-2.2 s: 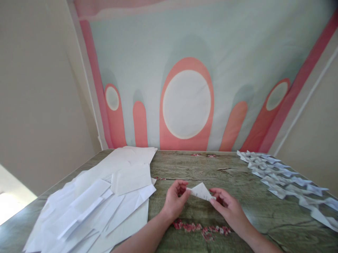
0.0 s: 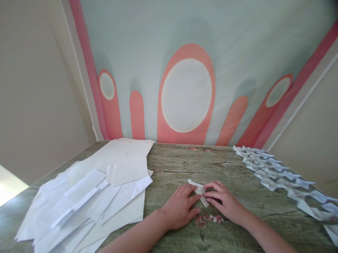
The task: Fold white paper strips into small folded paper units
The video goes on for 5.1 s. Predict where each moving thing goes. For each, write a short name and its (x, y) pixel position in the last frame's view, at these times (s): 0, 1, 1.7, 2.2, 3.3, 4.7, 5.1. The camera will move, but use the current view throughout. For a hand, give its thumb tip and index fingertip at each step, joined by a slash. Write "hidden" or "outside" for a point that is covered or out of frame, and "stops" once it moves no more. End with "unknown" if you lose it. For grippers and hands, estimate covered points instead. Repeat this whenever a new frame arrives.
left hand: (200, 213)/(205, 198) (193, 203)/(194, 204) (188, 202)/(191, 200) (190, 202)/(199, 194) (192, 200)/(198, 193) (190, 195)/(195, 191) (188, 193)/(192, 187)
right hand: (209, 198)/(202, 197) (204, 204)/(196, 200) (200, 205)/(193, 200) (198, 206)/(193, 200) (202, 206)/(194, 201) (204, 206)/(192, 199) (202, 205)/(191, 198)

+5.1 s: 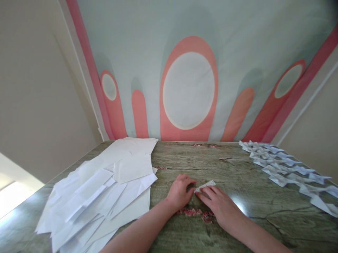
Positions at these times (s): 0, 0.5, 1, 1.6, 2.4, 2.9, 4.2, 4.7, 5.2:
left hand: (193, 189)/(196, 183) (200, 205)/(201, 196) (198, 207)/(200, 191) (190, 191)/(199, 183) (196, 196)/(199, 191) (198, 196)/(198, 183) (198, 195)/(201, 187) (204, 206)/(207, 194) (207, 212)/(210, 197)
right hand: (207, 201)/(196, 194) (204, 202)/(198, 200) (204, 203)/(197, 196) (210, 202)/(199, 192) (210, 201)/(199, 191) (212, 202)/(204, 191) (214, 197)/(208, 197) (212, 195)/(212, 197) (212, 194)/(212, 195)

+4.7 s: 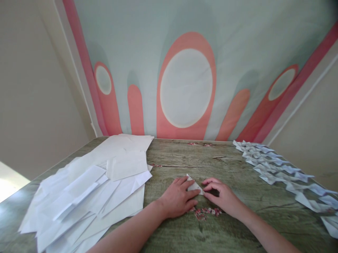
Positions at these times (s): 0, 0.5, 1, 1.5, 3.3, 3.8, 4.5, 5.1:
small folded white paper: (194, 186) (194, 186) (194, 186) (195, 187) (194, 186) (196, 185) (192, 184) (188, 191)
left hand: (198, 204)/(201, 192) (200, 210)/(203, 194) (199, 207)/(204, 195) (198, 205)/(203, 196) (187, 183)/(190, 179) (190, 189)/(193, 180) (185, 177)/(186, 173) (186, 176)/(186, 183)
right hand: (206, 193)/(205, 194) (205, 192)/(205, 193) (206, 191)/(204, 184) (207, 191)/(207, 177) unknown

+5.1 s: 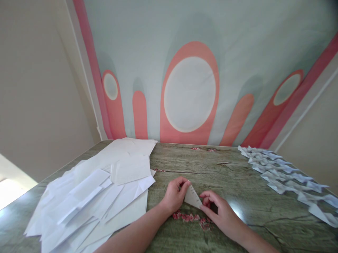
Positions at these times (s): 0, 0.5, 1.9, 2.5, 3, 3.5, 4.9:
small folded white paper: (192, 197) (193, 199) (196, 177) (198, 182) stops
left hand: (190, 182)/(190, 189) (193, 184)/(193, 186) (198, 177)/(198, 169) (193, 178)/(201, 174) (197, 188)/(201, 181) (203, 198)/(201, 178) (211, 215)/(203, 191)
right hand: (203, 206)/(201, 199) (202, 209)/(203, 202) (199, 190)/(196, 186) (205, 186)/(199, 183) (206, 189)/(199, 190) (214, 188)/(204, 187) (215, 188)/(205, 186)

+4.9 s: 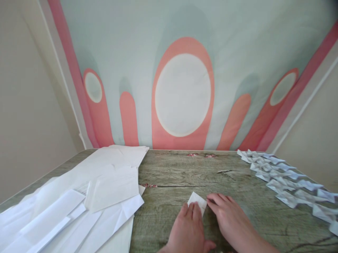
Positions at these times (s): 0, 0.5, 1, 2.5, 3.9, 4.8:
left hand: (216, 247)/(203, 211) (213, 240)/(201, 209) (212, 235)/(203, 209) (192, 215)/(193, 215) (191, 198)/(188, 202) (200, 210)/(203, 208)

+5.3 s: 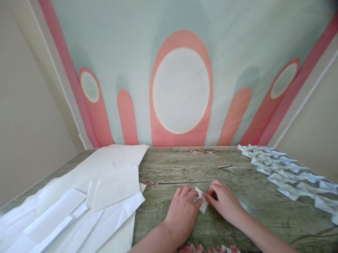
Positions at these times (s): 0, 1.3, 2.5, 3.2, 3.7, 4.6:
left hand: (199, 207)/(204, 202) (198, 210)/(204, 204) (194, 207)/(194, 198) (190, 204)/(188, 200) (193, 203)/(198, 195) (191, 204)/(198, 196)
right hand: (206, 193)/(211, 199) (210, 194)/(211, 196) (210, 202)/(204, 204) (211, 202)/(203, 202) (210, 204)/(202, 201) (208, 196)/(211, 195)

